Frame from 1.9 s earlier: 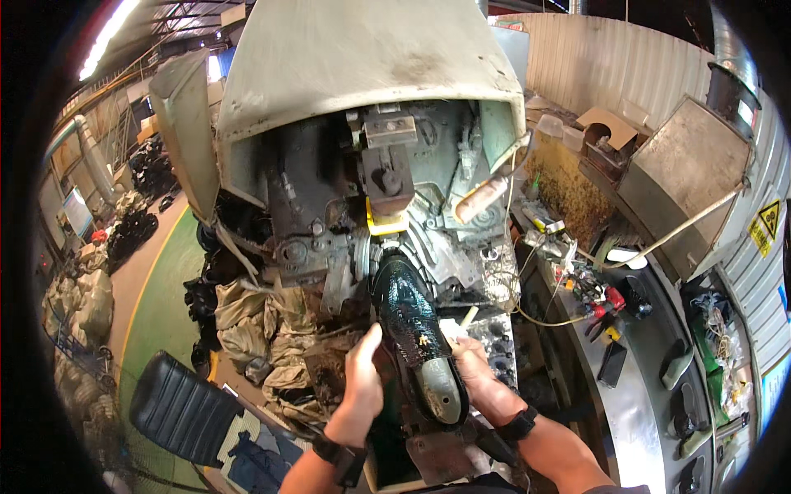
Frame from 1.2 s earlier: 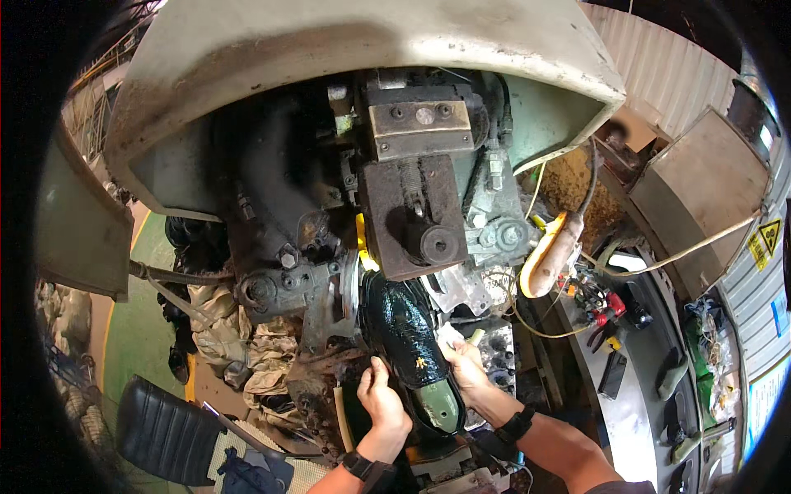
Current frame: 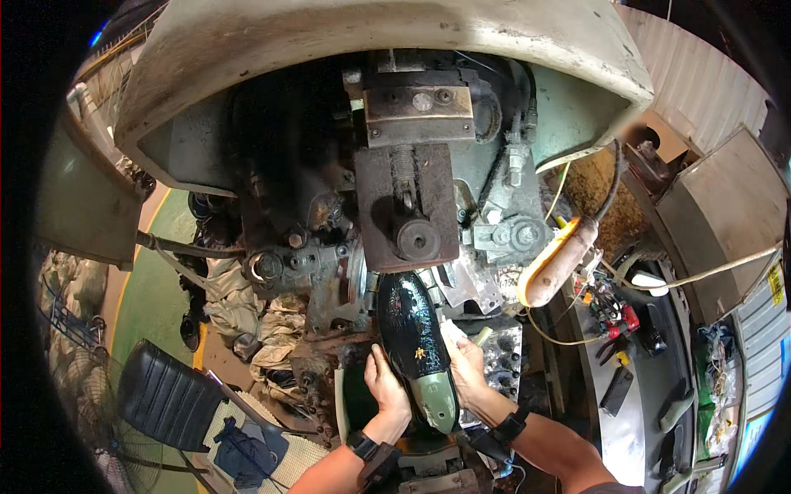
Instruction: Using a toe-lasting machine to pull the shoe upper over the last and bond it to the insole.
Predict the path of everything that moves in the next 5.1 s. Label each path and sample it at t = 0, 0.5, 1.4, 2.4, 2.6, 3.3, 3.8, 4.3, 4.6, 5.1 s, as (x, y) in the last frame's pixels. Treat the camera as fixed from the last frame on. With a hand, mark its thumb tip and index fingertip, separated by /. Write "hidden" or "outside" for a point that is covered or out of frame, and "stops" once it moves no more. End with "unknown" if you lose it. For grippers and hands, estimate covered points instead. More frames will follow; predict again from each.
black shoe with white insole: hidden hidden hidden outside (503, 493) outside hidden hidden hidden hidden
green shoe last: (674, 474) (674, 474) (674, 474) (674, 474) (674, 474) (674, 474) (674, 474) (674, 474) outside outside
left hand: (373, 347)/(390, 346) (376, 343)/(410, 333) (396, 427)/(388, 423) outside/(377, 459) outside/(541, 471) (645, 476)/(645, 463) (598, 475)/(602, 466) (572, 460)/(572, 455) (593, 464)/(592, 460) outside
right hand: (440, 335)/(434, 331) (457, 346)/(439, 343) (463, 377)/(461, 369) (533, 492)/(463, 477) outside/(501, 484) outside unknown

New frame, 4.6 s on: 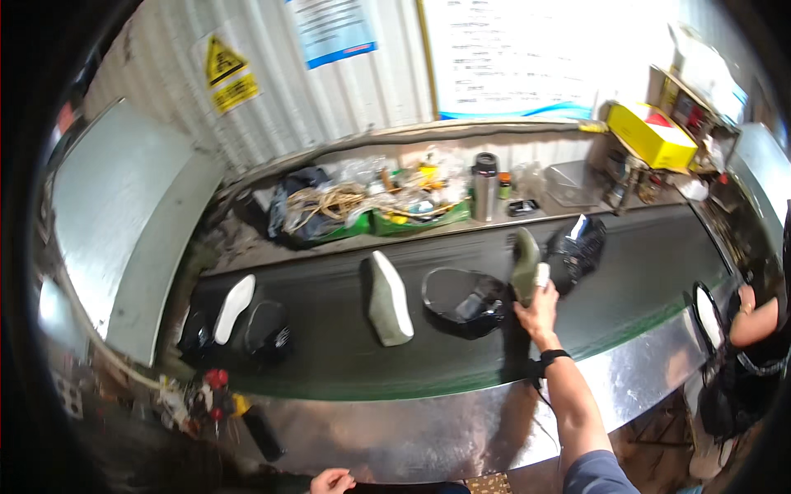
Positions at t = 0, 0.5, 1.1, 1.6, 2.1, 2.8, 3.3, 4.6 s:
black leather shoe upper: (575, 251) (566, 387) (440, 473) outside outside (365, 454) (409, 438) (326, 457)
green shoe last: (526, 266) (505, 402) (387, 449) (387, 449) (387, 449) (387, 449) (429, 482) outside
left hand: (351, 479)/(350, 472) (461, 443)/(471, 438) (412, 475)/(430, 458) outside (285, 488)/(319, 489) (310, 418)/(359, 426) (388, 395)/(386, 396) (283, 421)/(278, 414)
right hand: (517, 308)/(539, 281) (508, 454)/(541, 405) outside/(493, 469) outside outside outside/(402, 477) outside (360, 481)/(383, 441)

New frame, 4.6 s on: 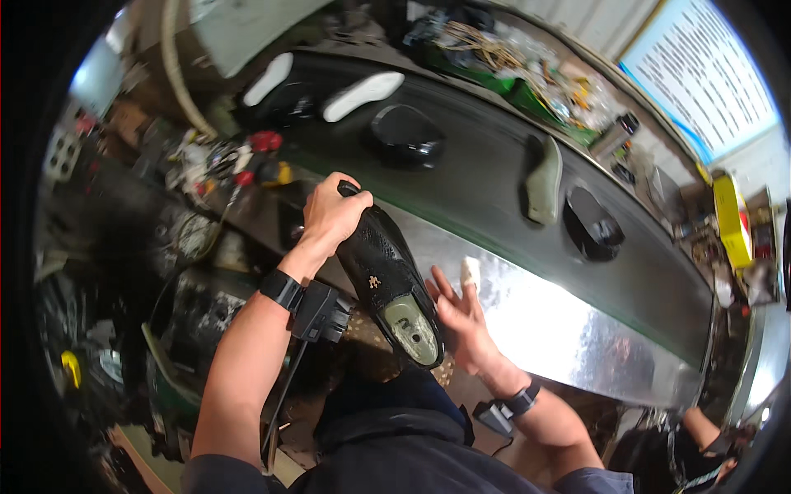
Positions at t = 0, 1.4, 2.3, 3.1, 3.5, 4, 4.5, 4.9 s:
black leather shoe upper: (377, 266) (107, 393) (116, 384) (111, 388) (111, 387) (116, 381) stops
green shoe last: (412, 329) (138, 419) (146, 414) (135, 421) stops
left hand: (365, 203)/(353, 194) (126, 400)/(129, 386) (142, 391)/(146, 389) (135, 402)/(137, 380) (138, 400)/(138, 382) (143, 401)/(147, 383) (213, 449)/(209, 450) (197, 437)/(187, 431)
right hand: (436, 303)/(453, 273) (127, 372)/(128, 370) (131, 361)/(134, 364) (128, 372)/(132, 366) (136, 377)/(137, 373) (142, 371)/(147, 371) (179, 324)/(190, 316) (201, 316)/(217, 308)

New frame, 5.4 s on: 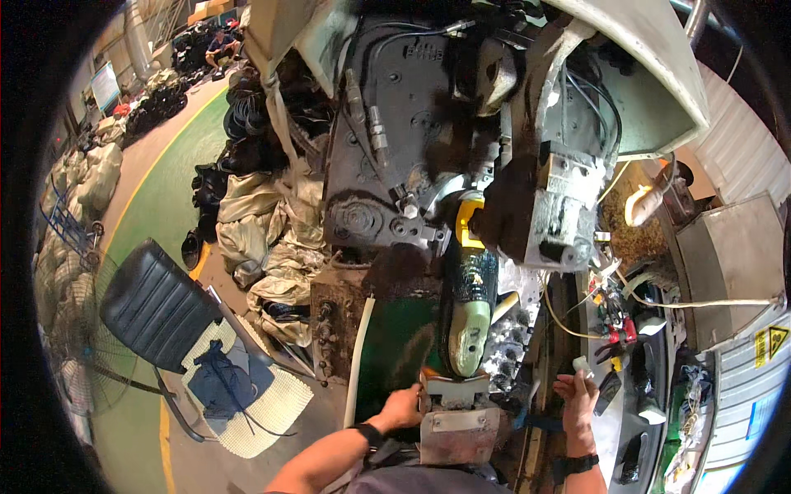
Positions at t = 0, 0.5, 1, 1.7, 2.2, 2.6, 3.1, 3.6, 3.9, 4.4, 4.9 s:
left hand: (422, 409)/(420, 392) (329, 431)/(380, 346) (616, 461)/(626, 440) (597, 486)/(604, 470) (568, 467)/(568, 461) (562, 464)/(561, 458) outside outside/(588, 476) outside (662, 492)/outside outside
right hand: (580, 370)/(566, 376) (529, 451)/(495, 418) (566, 490)/(540, 471) outside outside outside outside outside outside outside outside

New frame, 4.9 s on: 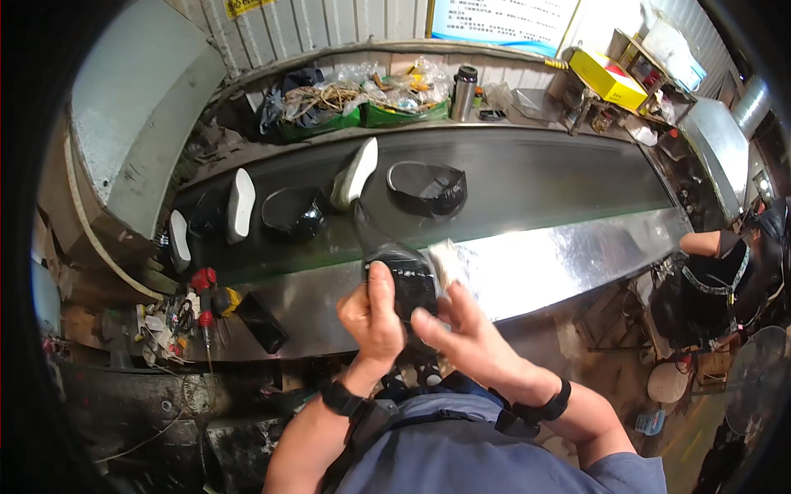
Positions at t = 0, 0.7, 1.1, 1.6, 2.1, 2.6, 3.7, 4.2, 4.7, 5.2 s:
black leather shoe upper: (398, 272) (411, 310) (396, 301) (393, 305) (322, 328) outside outside stops
green shoe last: (393, 253) (393, 253) (414, 289) (411, 294) (350, 346) outside hidden outside outside outside
left hand: (377, 263)/(395, 297) (383, 269)/(382, 277) (365, 262)/(363, 269) (386, 270)/(364, 265) (292, 285)/(281, 287) (198, 475)/(194, 474) outside outside outside outside
right hand: (414, 315)/(418, 296) (432, 388)/(425, 366) (410, 364)/(436, 316) (413, 362)/(424, 323) (375, 322)/(383, 297) (252, 482)/(252, 477) outside outside outside (215, 473)/(221, 460)

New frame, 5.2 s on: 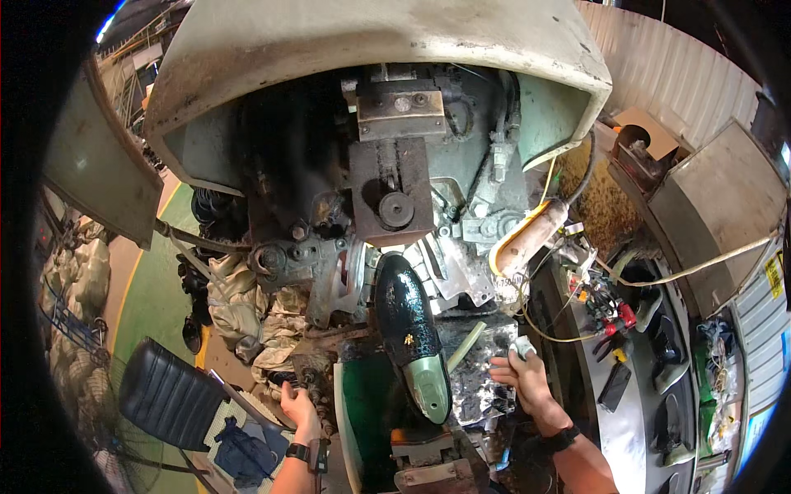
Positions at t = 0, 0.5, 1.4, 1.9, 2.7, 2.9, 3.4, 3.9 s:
black leather shoe upper: hidden hidden hidden hidden (277, 437) (338, 452) (588, 440) outside
green shoe last: hidden hidden hidden hidden (345, 483) outside (579, 490) outside
left hand: (307, 387)/(301, 377) (308, 421)/(304, 411) (319, 417)/(316, 407) (419, 411)/(427, 404) (227, 411)/(248, 398) (288, 392)/(315, 386) (569, 390)/(571, 390) (621, 470)/(607, 467)
right hand: (509, 351)/(507, 350) (529, 391)/(533, 388) (519, 376)/(525, 373) (544, 389)/(545, 387) outside/(417, 466) outside/(447, 489) outside/(637, 484) outside

